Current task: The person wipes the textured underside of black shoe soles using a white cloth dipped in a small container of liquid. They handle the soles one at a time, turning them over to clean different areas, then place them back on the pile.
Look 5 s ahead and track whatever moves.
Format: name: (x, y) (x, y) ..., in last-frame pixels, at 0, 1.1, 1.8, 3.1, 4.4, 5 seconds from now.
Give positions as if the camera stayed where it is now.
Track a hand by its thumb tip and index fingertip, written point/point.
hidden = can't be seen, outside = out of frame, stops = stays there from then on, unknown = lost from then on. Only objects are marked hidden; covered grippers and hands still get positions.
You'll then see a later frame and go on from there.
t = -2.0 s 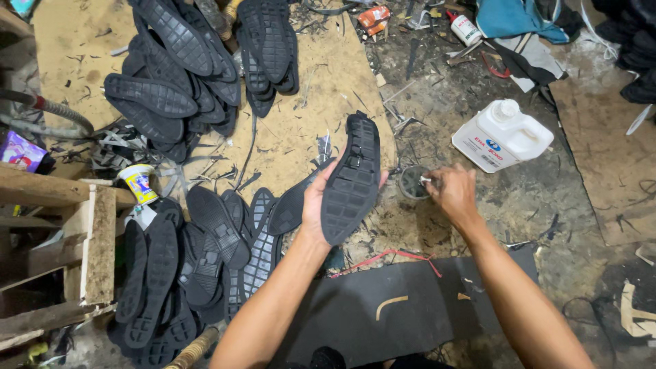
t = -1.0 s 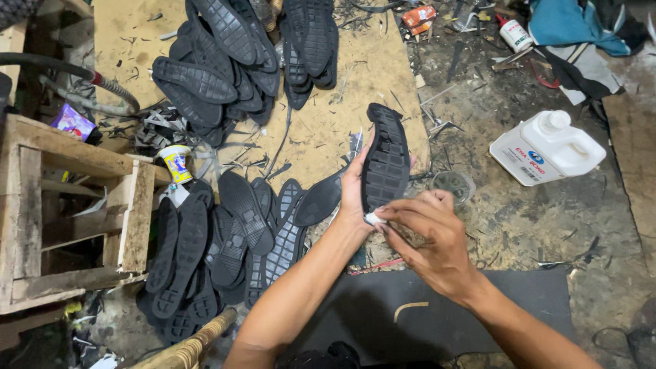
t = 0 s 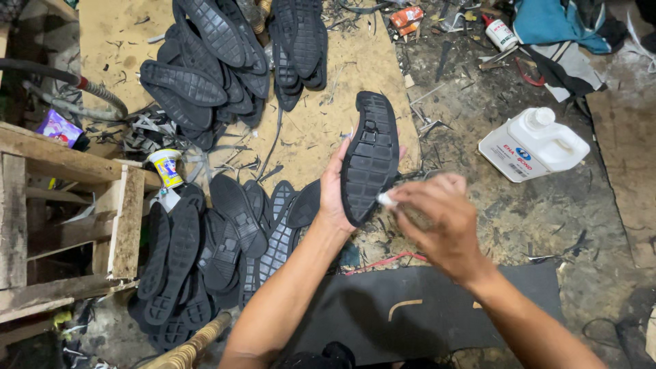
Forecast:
small white cloth wad: (386, 199) (405, 171) (374, 204) (391, 203) (455, 175) (445, 187)
black shoe sole: (370, 159) (376, 164) (381, 169) (324, 85) (319, 45) (319, 45)
black shoe sole: (308, 203) (308, 203) (308, 203) (308, 203) (340, 194) (352, 178)
left hand: (345, 140)/(379, 129) (351, 151)/(385, 140) (360, 153)/(387, 130) (284, 59)/(314, 50) (336, 200)/(326, 185) (320, 160)/(358, 156)
right hand: (393, 208)/(392, 199) (413, 179)/(415, 168) (385, 214)/(386, 206) (399, 217)/(398, 199) (453, 178)/(454, 165) (446, 192)/(446, 182)

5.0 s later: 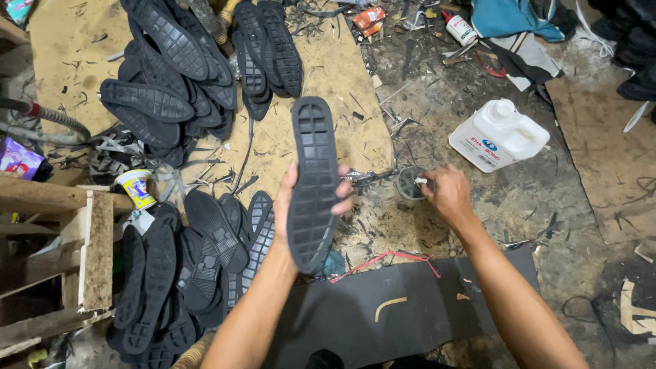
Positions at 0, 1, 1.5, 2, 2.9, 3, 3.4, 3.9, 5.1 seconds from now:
small white cloth wad: (421, 181) (375, 152) (349, 195) (343, 196) (337, 225) (341, 216) (355, 195) (401, 161) (349, 223)
black shoe sole: (313, 184) (364, 189) (350, 177) (342, 174) (302, 173) (302, 171) (307, 174) (319, 172) (325, 188)
left hand: (290, 167)/(327, 160) (357, 179)/(362, 146) (342, 165)/(344, 137) (338, 163)/(336, 134) (293, 147)/(312, 120) (294, 147)/(312, 119) (299, 149)/(326, 120) (303, 156)/(319, 126) (321, 163)/(332, 126)
right hand: (422, 187)/(421, 176) (381, 158)/(383, 142) (356, 205)/(354, 186) (351, 207)/(348, 191) (347, 234)/(345, 221) (349, 231)/(347, 216) (362, 207)/(359, 195) (410, 171)/(411, 159) (356, 234)/(355, 218)

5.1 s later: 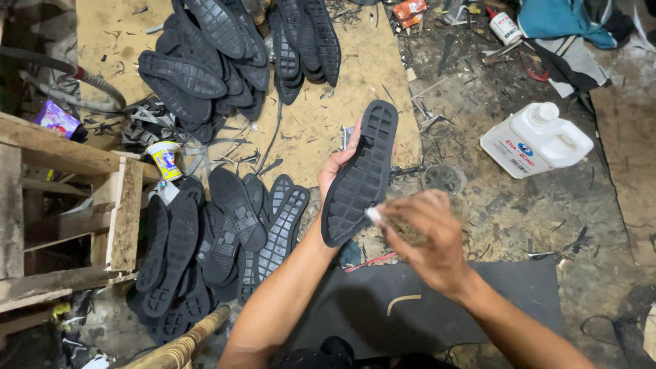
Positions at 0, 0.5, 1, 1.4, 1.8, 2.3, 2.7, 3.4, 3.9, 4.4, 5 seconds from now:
small white cloth wad: (374, 214) (389, 200) (384, 204) (440, 153) (409, 187) (422, 169) (433, 155) (449, 177) (454, 155) (418, 182) (438, 144)
black shoe sole: (362, 174) (365, 177) (366, 181) (372, 189) (375, 191) (377, 196) (380, 198) (378, 201) (381, 203) (380, 202) (396, 212)
left hand: (350, 152)/(364, 117) (354, 157)/(377, 117) (356, 161)/(380, 122) (357, 172)/(389, 133) (362, 175)/(392, 135) (364, 180)/(397, 136) (366, 181)/(397, 137) (370, 172)/(387, 143) (374, 174)/(392, 146) (378, 172)/(392, 142) (395, 188)/(415, 155)
right hand: (380, 226)/(381, 210) (393, 212)/(394, 202) (395, 216)/(396, 205) (444, 168)/(442, 148) (420, 194)/(414, 178) (436, 173)/(431, 157) (440, 167)/(438, 156) (452, 182)/(451, 170) (459, 165)/(463, 152) (430, 189)/(427, 174) (448, 155)/(448, 139)

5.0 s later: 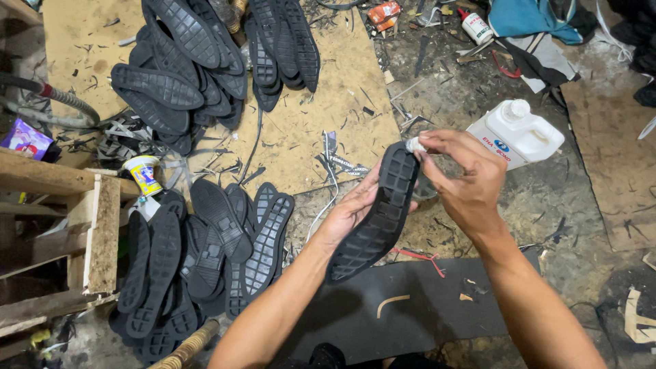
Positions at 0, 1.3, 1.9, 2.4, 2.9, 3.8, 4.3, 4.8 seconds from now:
small white cloth wad: (415, 145) (406, 144) (394, 179) (363, 212) (368, 200) (359, 218) (414, 174) (437, 154)
black shoe sole: (379, 213) (376, 211) (365, 206) (357, 201) (363, 185) (332, 162) (284, 40) (284, 40)
black shoe sole: (266, 241) (266, 241) (266, 241) (266, 241) (266, 241) (266, 241) (267, 242) (284, 213)
left hand: (377, 190)/(395, 156) (372, 190)/(394, 155) (360, 179)/(379, 153) (348, 166)/(381, 163) (343, 165)/(371, 150) (310, 138)/(335, 133) (289, 179)/(271, 160) (288, 207)/(277, 201)
right hand: (425, 155)/(424, 139) (415, 154)/(414, 138) (405, 182)/(402, 166) (372, 222)/(368, 204) (377, 207)/(371, 188) (366, 226)/(355, 208) (412, 178)/(411, 165) (437, 159)/(441, 144)

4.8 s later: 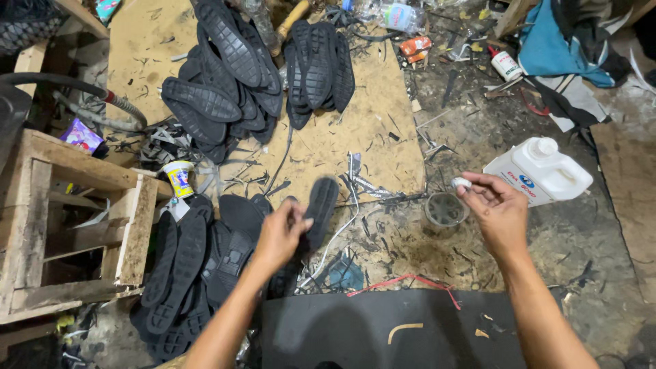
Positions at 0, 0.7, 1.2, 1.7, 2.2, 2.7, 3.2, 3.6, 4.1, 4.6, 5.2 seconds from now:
small white cloth wad: (460, 183) (453, 209) (458, 184) (421, 179) (399, 203) (384, 224) (374, 232) (372, 241) (372, 240) (389, 224) (455, 206)
black shoe sole: (308, 228) (398, 192) (402, 202) (420, 212) (410, 204) (395, 197) (385, 190) (372, 188) (375, 186) (373, 191) (381, 208)
left hand: (309, 222)/(299, 215) (349, 166)/(379, 159) (370, 177)/(402, 170) (394, 188)/(415, 162) (389, 181)/(409, 156) (378, 174)/(392, 149) (365, 167)/(381, 145) (348, 156)/(381, 149) (349, 160)/(373, 144) (350, 157)/(387, 150) (350, 164)/(379, 145)
right hand: (461, 189)/(465, 174) (452, 212)/(453, 201) (461, 191)/(464, 178) (425, 186)/(431, 171) (405, 212)/(409, 196) (392, 235)/(393, 219) (383, 247)/(381, 230) (384, 253)/(383, 237) (379, 255)/(380, 239) (393, 234)/(392, 221) (457, 211)/(459, 198)

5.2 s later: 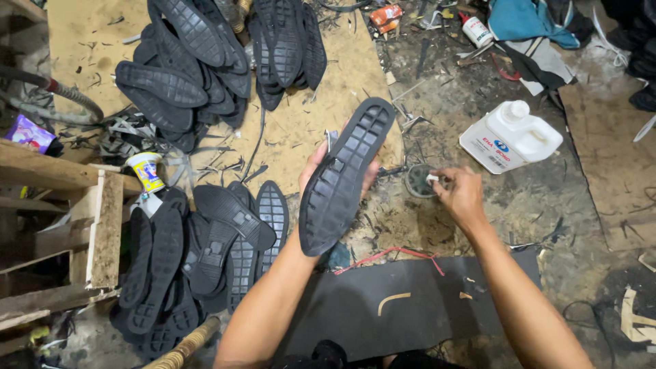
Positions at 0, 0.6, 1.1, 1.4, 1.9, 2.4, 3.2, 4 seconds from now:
small white cloth wad: (432, 178) (413, 169) (381, 187) (389, 179) (415, 149) (409, 153) (415, 146) (410, 166)
black shoe sole: (343, 177) (369, 202) (377, 212) (378, 214) (380, 219) (378, 220) (377, 219) (365, 207)
left hand: (322, 142)/(351, 120) (363, 159)/(382, 137) (373, 171)/(393, 143) (375, 175)/(396, 145) (378, 176)/(403, 146) (376, 180)/(399, 149) (377, 181)/(402, 150) (359, 173)/(379, 145)
right hand: (434, 183)/(435, 170) (421, 178)/(427, 164) (387, 197)/(389, 184) (399, 184)/(401, 171) (425, 158)/(428, 142) (416, 161)/(419, 150) (426, 151)/(429, 138) (414, 176)/(416, 164)

